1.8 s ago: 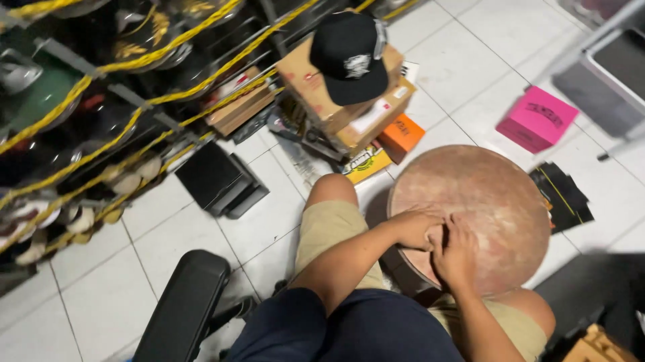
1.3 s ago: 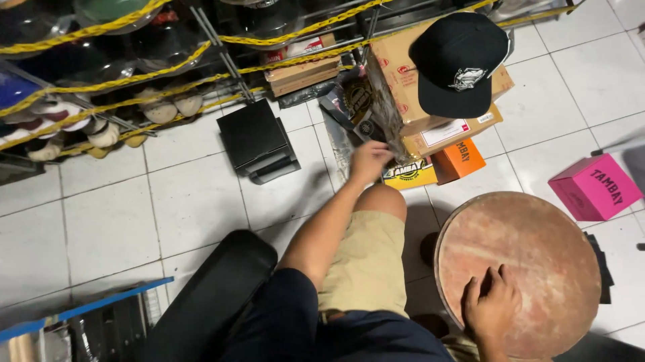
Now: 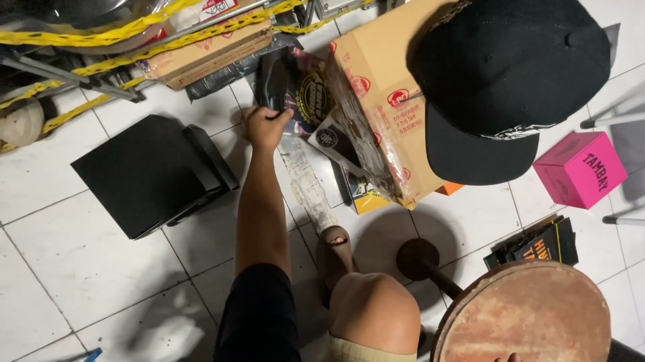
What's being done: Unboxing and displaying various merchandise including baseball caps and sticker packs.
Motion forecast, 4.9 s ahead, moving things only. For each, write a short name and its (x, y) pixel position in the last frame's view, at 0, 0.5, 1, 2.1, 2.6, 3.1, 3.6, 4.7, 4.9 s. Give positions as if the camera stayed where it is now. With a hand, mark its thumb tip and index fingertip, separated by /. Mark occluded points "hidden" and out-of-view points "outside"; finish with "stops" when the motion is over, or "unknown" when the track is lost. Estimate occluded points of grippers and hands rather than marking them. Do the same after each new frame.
yellow and black Hindi Tambay cap box: (295, 88) (266, 158) (233, 267) outside outside outside outside outside outside
left hand: (290, 112)/(274, 117) (287, 181)/(260, 186) (269, 287)/(222, 264) outside outside outside outside outside outside

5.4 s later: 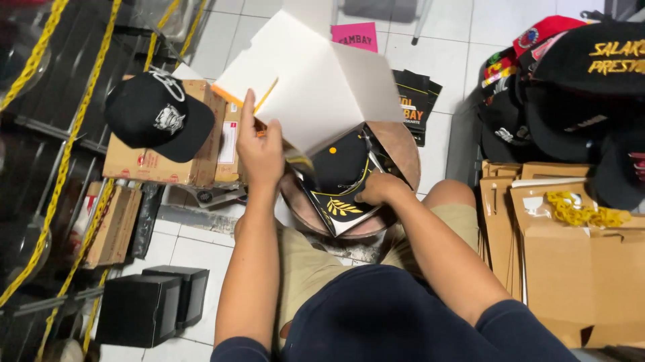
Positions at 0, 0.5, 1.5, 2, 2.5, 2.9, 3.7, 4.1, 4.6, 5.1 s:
yellow and black Hindi Tambay cap box: (321, 141) (319, 118) (305, 146) (312, 164) (341, 184) (348, 183) (315, 182) stops
black cap with crossed knives and gold laurels: (343, 176) (338, 174) (426, 122) (447, 125) (473, 119) (449, 122) (382, 144) (380, 155) (378, 153) (424, 139)
left hand: (270, 122)/(248, 89) (279, 137)/(241, 98) (263, 181)/(255, 165) (269, 196)/(262, 201) (329, 232)/(323, 235) (374, 214)/(373, 192) (346, 179)/(344, 158) (342, 181)/(341, 165) (322, 177)/(323, 163) (373, 198)/(383, 182)
right hand: (357, 199)/(374, 182) (358, 195)/(361, 164) (453, 160)/(443, 145) (469, 163)/(464, 147) (488, 161)/(489, 139) (467, 163)/(464, 142) (388, 207)/(396, 174) (407, 167)/(407, 156) (448, 157)/(446, 148) (403, 201)/(391, 171)

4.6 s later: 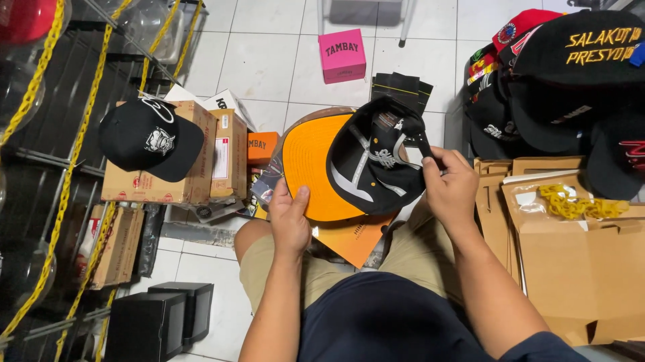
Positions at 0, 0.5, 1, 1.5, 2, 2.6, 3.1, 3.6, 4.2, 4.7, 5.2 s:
yellow and black Hindi Tambay cap box: (322, 219) (322, 219) (322, 219) (332, 194) (324, 193) (327, 195) (322, 195) (333, 188) (326, 190) (332, 196) (322, 183)
black cap with crossed knives and gold laurels: (355, 161) (394, 146) (394, 139) (448, 116) outside outside outside outside hidden hidden hidden
left hand: (305, 187)/(305, 174) (353, 206)/(360, 189) (377, 203)/(389, 189) (352, 203)/(338, 179) (352, 216)/(329, 181) (353, 218)/(331, 183) (348, 217)/(326, 184) (350, 224)/(336, 178) (304, 217)/(277, 195) (295, 231)/(287, 207) (296, 221)/(294, 209)
right hand: (428, 160)/(426, 151) (381, 207)/(371, 178) (428, 186)/(405, 169) (480, 166)/(461, 143) outside outside outside (572, 111)/(581, 110) (369, 198)/(368, 179) (381, 193)/(371, 187) (403, 178)/(381, 184)

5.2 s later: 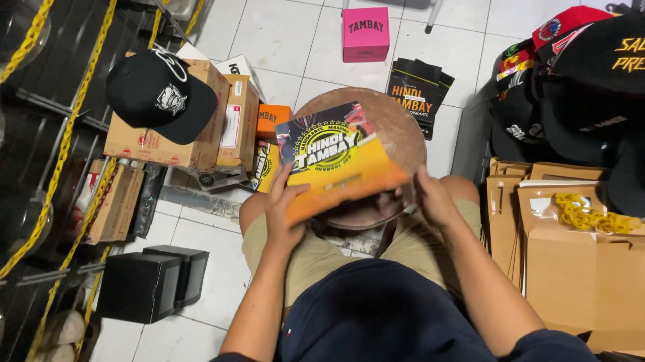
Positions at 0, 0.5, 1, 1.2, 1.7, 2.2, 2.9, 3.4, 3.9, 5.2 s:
yellow and black Hindi Tambay cap box: (338, 163) (330, 131) (336, 156) (340, 160) (345, 144) (334, 159) (340, 152) (355, 149) (344, 152) (348, 160)
left hand: (308, 199)/(307, 186) (272, 87)/(281, 104) (340, 156)/(335, 143) (380, 169)/(374, 169) (358, 154)/(363, 154) (396, 195)/(407, 183) (302, 177)/(295, 173) (305, 178)/(297, 165) (280, 204)/(278, 193) (328, 195)/(321, 165)
right hand: (420, 168)/(395, 172) (393, 193)/(399, 165) (393, 181)/(398, 164) (393, 168)/(401, 170) (391, 182)/(403, 159) (400, 201)/(415, 166) (343, 192)/(341, 172) (329, 173)/(332, 168) (335, 221)/(336, 198) (387, 198)/(392, 154)

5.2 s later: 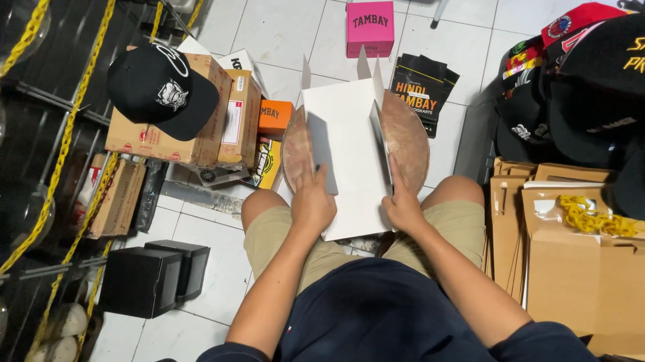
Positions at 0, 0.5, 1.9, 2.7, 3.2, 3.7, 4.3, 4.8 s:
yellow and black Hindi Tambay cap box: (350, 161) (345, 161) (350, 154) (347, 156) (347, 154) (349, 155) (358, 150) (370, 166)
left hand: (329, 196)/(322, 165) (322, 177)/(319, 151) (340, 160)/(338, 136) (367, 193)/(357, 161) (367, 191)/(362, 162) (359, 207)/(364, 175) (346, 256)/(352, 206) (348, 265)/(349, 257)
right hand: (389, 199)/(394, 155) (389, 202)/(392, 159) (357, 194)/(368, 162) (382, 195)/(382, 171) (387, 183)/(382, 164) (407, 210)/(382, 179) (411, 206)/(400, 200) (442, 222)/(426, 200)

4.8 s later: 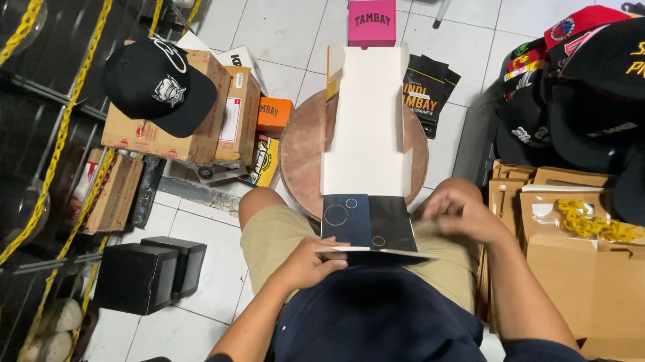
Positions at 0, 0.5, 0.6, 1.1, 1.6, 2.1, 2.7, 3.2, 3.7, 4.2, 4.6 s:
yellow and black Hindi Tambay cap box: (367, 166) (363, 175) (364, 176) (365, 175) (365, 141) (363, 142) (371, 143) (361, 139) (351, 148) (342, 161) (340, 162)
left hand: (342, 264)/(343, 256) (334, 267)/(329, 227) (321, 259)/(325, 216) (334, 219)/(342, 189) (337, 193)/(336, 180) (339, 188)/(311, 157) (331, 151)/(332, 138) (342, 165)/(320, 128) (356, 144)/(326, 123) (320, 149)/(314, 133) (326, 148)/(319, 136)
right hand: (437, 223)/(422, 201) (387, 228)/(382, 199) (387, 225)/(381, 200) (393, 208)/(390, 185) (383, 190)/(397, 153) (377, 183)/(393, 159) (391, 190)/(390, 188) (380, 177)/(412, 145) (358, 215)/(369, 182) (407, 123)/(418, 104) (393, 126)/(390, 74)

